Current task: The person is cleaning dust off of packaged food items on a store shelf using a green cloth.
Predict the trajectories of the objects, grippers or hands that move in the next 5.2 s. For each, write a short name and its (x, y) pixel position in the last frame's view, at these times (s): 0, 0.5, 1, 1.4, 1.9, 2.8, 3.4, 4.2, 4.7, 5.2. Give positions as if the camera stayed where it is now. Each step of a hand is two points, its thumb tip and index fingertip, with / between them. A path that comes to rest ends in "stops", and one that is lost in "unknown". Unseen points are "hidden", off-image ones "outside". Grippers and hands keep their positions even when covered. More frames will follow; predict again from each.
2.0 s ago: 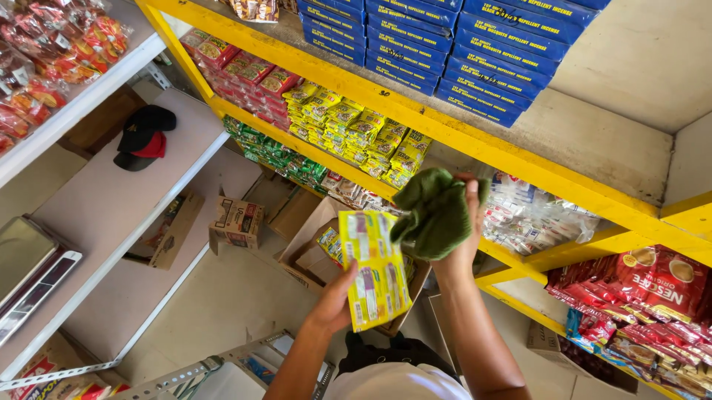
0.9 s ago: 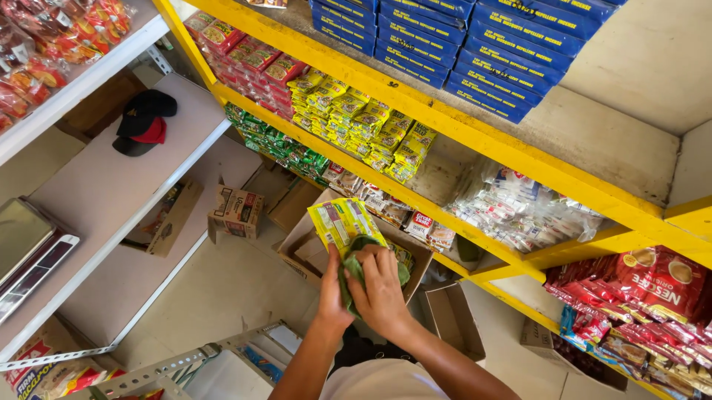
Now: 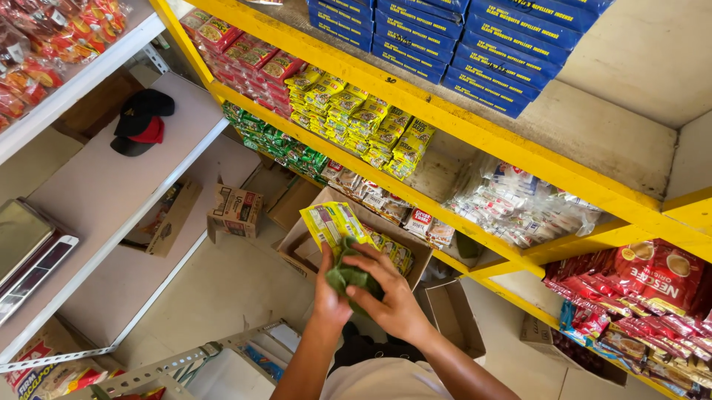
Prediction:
yellow sachet pack: (338, 236) (349, 233) (353, 239) (373, 275) (371, 253) (395, 297) (358, 251) (363, 286) (370, 293) (364, 284)
green cloth: (354, 278) (358, 286) (364, 257) (375, 222) (372, 249) (381, 239) (366, 307) (362, 252) (372, 253) (409, 230)
left hand: (324, 246)/(351, 241) (324, 246)/(356, 254) (334, 247)/(368, 241) (345, 263)/(379, 249) (353, 271)/(359, 253) (400, 296)/(384, 258) (333, 259)/(352, 253) (350, 272)/(373, 263) (362, 275)/(373, 252) (336, 276)/(361, 267)
right hand: (350, 290)/(343, 261) (355, 304)/(344, 278) (365, 276)/(357, 251) (361, 243)/(365, 217) (365, 268)/(365, 243) (381, 240)/(380, 220) (363, 324)/(348, 303) (364, 268)/(354, 243) (367, 266)/(368, 240) (399, 236)/(408, 212)

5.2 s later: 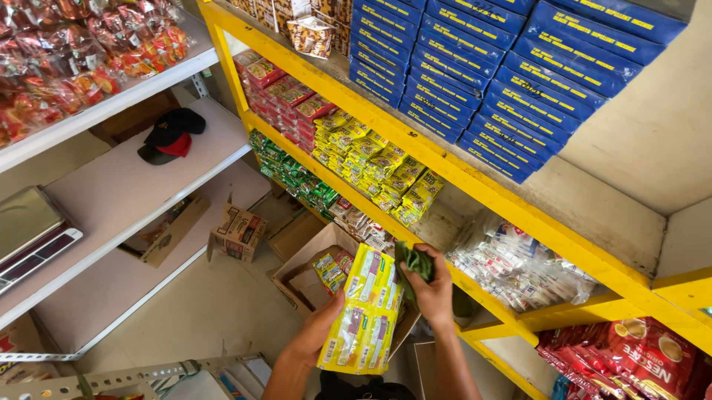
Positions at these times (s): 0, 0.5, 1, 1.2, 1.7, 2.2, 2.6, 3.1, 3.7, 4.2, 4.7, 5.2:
yellow sachet pack: (365, 311) (353, 321) (341, 312) (345, 316) (344, 330) (352, 298) (359, 294) (361, 282) (362, 298) (365, 302) (361, 298) (370, 294)
green cloth: (414, 266) (404, 292) (385, 291) (389, 295) (401, 306) (412, 286) (419, 285) (442, 252) (380, 258) (387, 258) (399, 253) (406, 243)
left hand: (341, 299)/(364, 296) (344, 308)/(360, 296) (330, 300)/(344, 287) (330, 301)/(345, 289) (333, 308)/(348, 297) (299, 321)/(349, 288) (349, 323)/(351, 278) (348, 295)/(356, 278) (359, 306)/(368, 289) (362, 312)/(369, 293) (365, 308)/(368, 283) (368, 307)/(377, 284)
right hand: (404, 270)/(415, 250) (394, 298)/(392, 270) (377, 302)/(378, 264) (380, 301)/(382, 271) (392, 310)/(385, 288) (416, 268)/(410, 261) (432, 264)/(423, 256) (435, 256)/(445, 236) (375, 261)/(378, 243) (383, 261)/(384, 242) (397, 253)/(405, 241) (403, 242)/(410, 233)

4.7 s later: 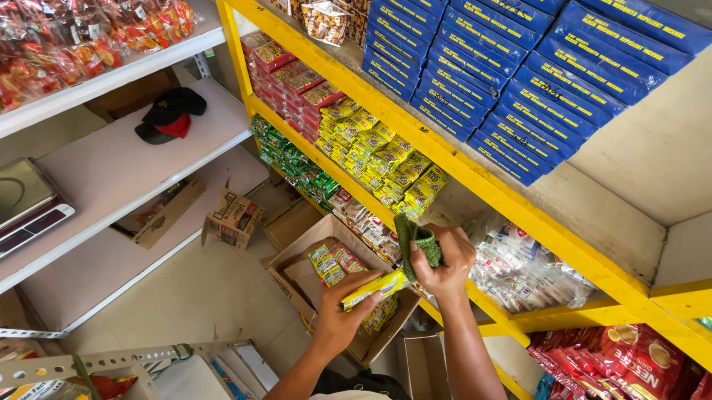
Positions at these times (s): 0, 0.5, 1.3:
yellow sachet pack: (375, 289) (383, 285) (397, 278)
green cloth: (417, 246) (424, 236) (491, 255)
right hand: (414, 245)/(423, 234) (421, 235)/(429, 226) (513, 248)/(507, 232)

